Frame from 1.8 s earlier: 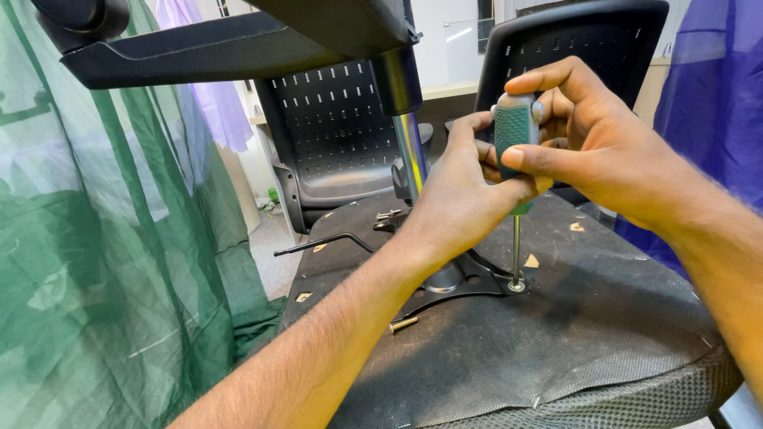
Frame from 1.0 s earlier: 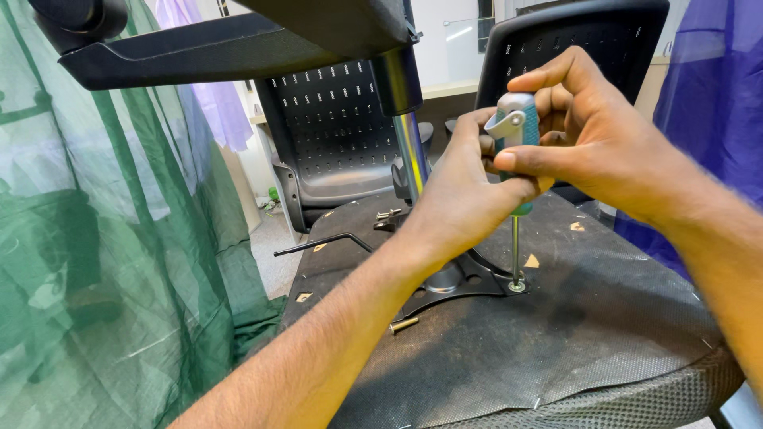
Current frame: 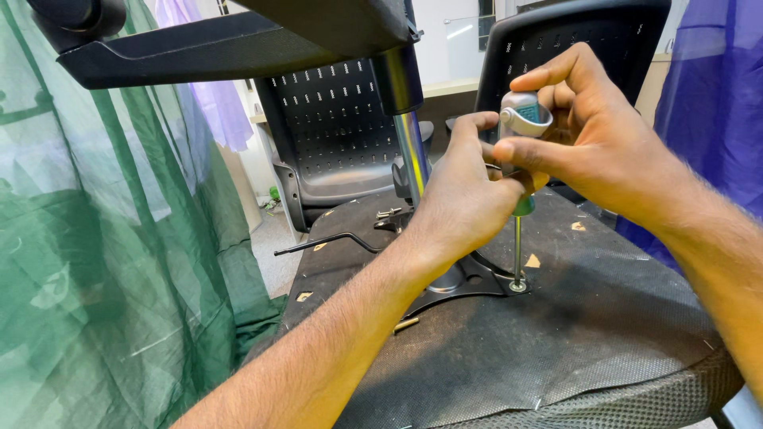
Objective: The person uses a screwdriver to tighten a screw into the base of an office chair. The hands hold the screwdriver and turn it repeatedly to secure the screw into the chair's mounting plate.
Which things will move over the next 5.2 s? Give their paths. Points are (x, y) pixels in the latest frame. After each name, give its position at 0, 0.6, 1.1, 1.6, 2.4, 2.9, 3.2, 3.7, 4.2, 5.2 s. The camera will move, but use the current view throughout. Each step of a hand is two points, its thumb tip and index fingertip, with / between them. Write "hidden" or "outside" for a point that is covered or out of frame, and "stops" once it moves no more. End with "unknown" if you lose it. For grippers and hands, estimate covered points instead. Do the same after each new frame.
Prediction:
left hand: (531, 181)/(489, 118) (538, 176)/(483, 113) (516, 168)/(487, 121) (529, 188)/(465, 117) (544, 178)/(501, 120) (508, 177)/(496, 144) (517, 175)/(487, 138) (508, 179)/(488, 130) (511, 186)/(478, 126) (528, 181)/(482, 115)
right hand: (506, 148)/(521, 92) (517, 154)/(521, 91) (535, 151)/(510, 85) (507, 163)/(514, 93) (525, 156)/(532, 92) (539, 151)/(515, 90) (526, 154)/(511, 92) (518, 161)/(498, 95) (498, 166)/(489, 98) (502, 164)/(523, 93)

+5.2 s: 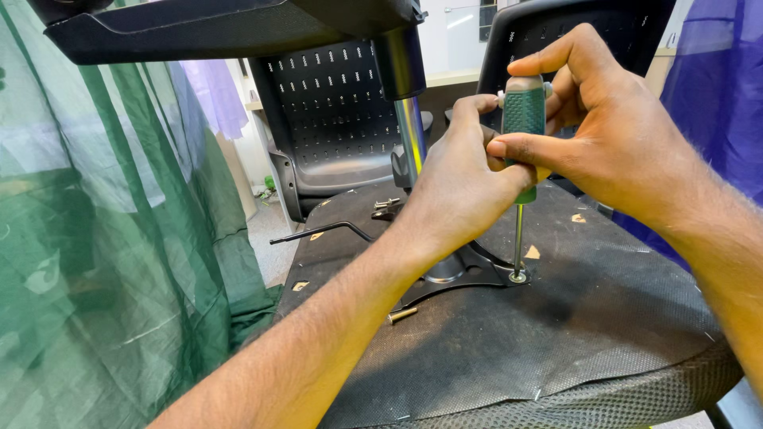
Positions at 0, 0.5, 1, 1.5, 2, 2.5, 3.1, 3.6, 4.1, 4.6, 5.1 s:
left hand: (531, 171)/(485, 104) (513, 156)/(510, 125) (530, 162)/(497, 98) (504, 157)/(500, 118) (517, 162)/(482, 90) (513, 167)/(473, 102) (503, 170)/(483, 120) (532, 161)/(476, 79) (521, 152)/(505, 120) (534, 171)/(481, 98) (522, 162)/(498, 121)
right hand: (505, 154)/(528, 80) (545, 122)/(515, 72) (506, 133)/(507, 71) (534, 141)/(512, 75) (522, 131)/(507, 76) (506, 143)/(495, 79) (525, 119)/(490, 73) (506, 136)/(525, 76) (545, 126)/(510, 75) (505, 136)/(512, 81) (533, 132)/(509, 71)

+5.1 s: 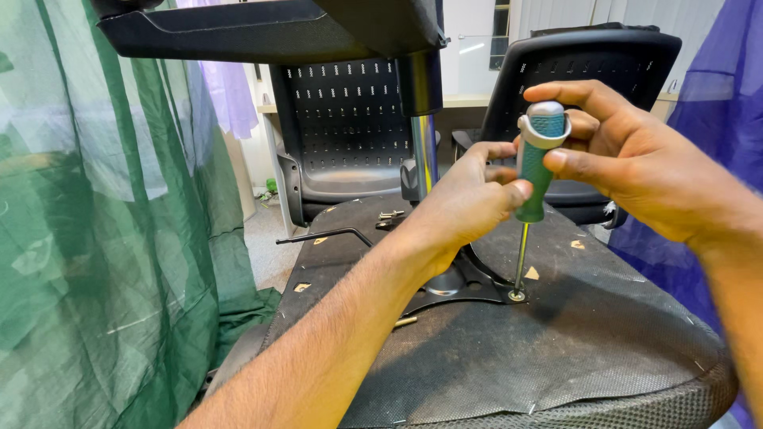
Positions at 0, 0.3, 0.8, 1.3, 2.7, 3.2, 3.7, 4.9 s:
left hand: (532, 187)/(511, 146) (549, 191)/(504, 118) (528, 185)/(517, 144) (541, 178)/(499, 124) (552, 185)/(510, 94) (533, 178)/(518, 136) (553, 185)/(506, 114) (525, 182)/(519, 118)
right hand: (547, 160)/(528, 101) (527, 163)/(535, 104) (560, 151)/(539, 103) (547, 151)/(543, 101) (517, 160)/(529, 103) (546, 159)/(516, 103) (548, 139)/(539, 99) (559, 155)/(535, 104)

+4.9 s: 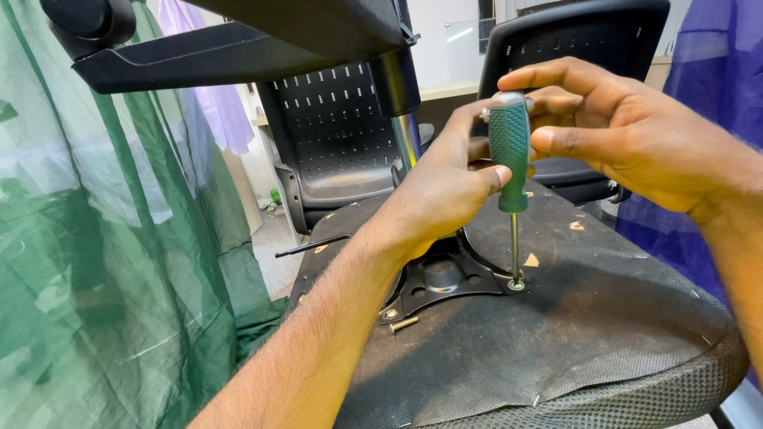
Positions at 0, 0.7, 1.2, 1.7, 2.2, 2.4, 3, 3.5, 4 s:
left hand: (504, 172)/(492, 108) (515, 168)/(497, 107) (525, 151)/(493, 95) (519, 116)/(518, 104) (537, 113)/(495, 98) (521, 106)/(498, 101) (522, 105)/(488, 95) (501, 120)/(501, 106) (528, 114)/(492, 102)
right hand: (532, 142)/(503, 93) (526, 142)/(509, 93) (513, 154)/(512, 84) (525, 151)/(507, 91) (497, 160)/(502, 86) (502, 160)/(495, 87) (500, 157)/(496, 93) (520, 156)/(492, 105) (493, 163)/(506, 98)

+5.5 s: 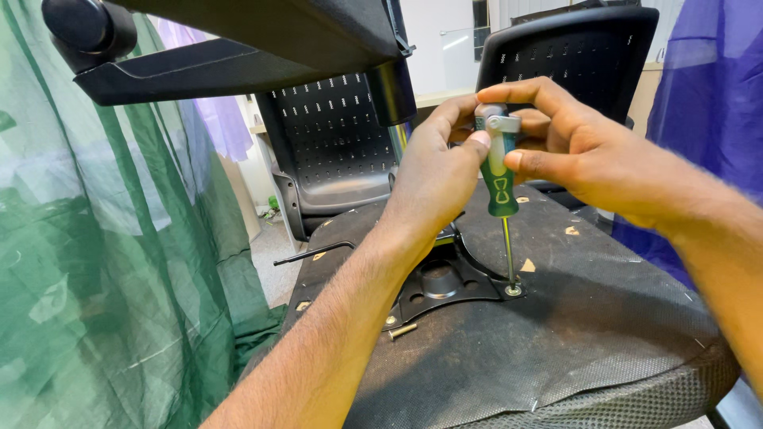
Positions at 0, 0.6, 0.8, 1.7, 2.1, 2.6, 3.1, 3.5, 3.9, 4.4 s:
left hand: (487, 133)/(489, 103) (502, 123)/(492, 112) (503, 125)/(495, 114) (493, 127)/(484, 120) (510, 140)/(467, 115) (500, 146)/(494, 129) (520, 137)/(474, 110) (513, 141)/(482, 117) (512, 143)/(459, 122) (507, 144)/(483, 127)
right hand: (508, 164)/(482, 109) (495, 183)/(479, 111) (504, 179)/(477, 111) (500, 182)/(475, 106) (501, 167)/(493, 107) (518, 173)/(494, 107) (502, 168)/(503, 95) (505, 179)/(491, 102) (505, 175)/(494, 105) (511, 182)/(488, 110)

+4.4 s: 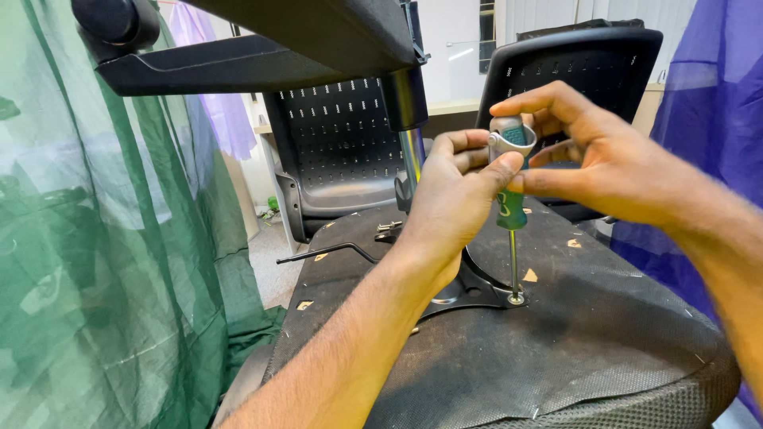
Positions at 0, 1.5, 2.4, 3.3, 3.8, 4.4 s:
left hand: (516, 151)/(492, 133) (538, 142)/(457, 110) (547, 149)/(465, 109) (515, 135)/(475, 127) (512, 143)/(469, 108) (500, 142)/(471, 117)
right hand: (517, 189)/(499, 117) (522, 164)/(512, 112) (516, 171)/(512, 114) (518, 172)/(511, 110) (503, 180)/(505, 103) (519, 175)/(499, 115)

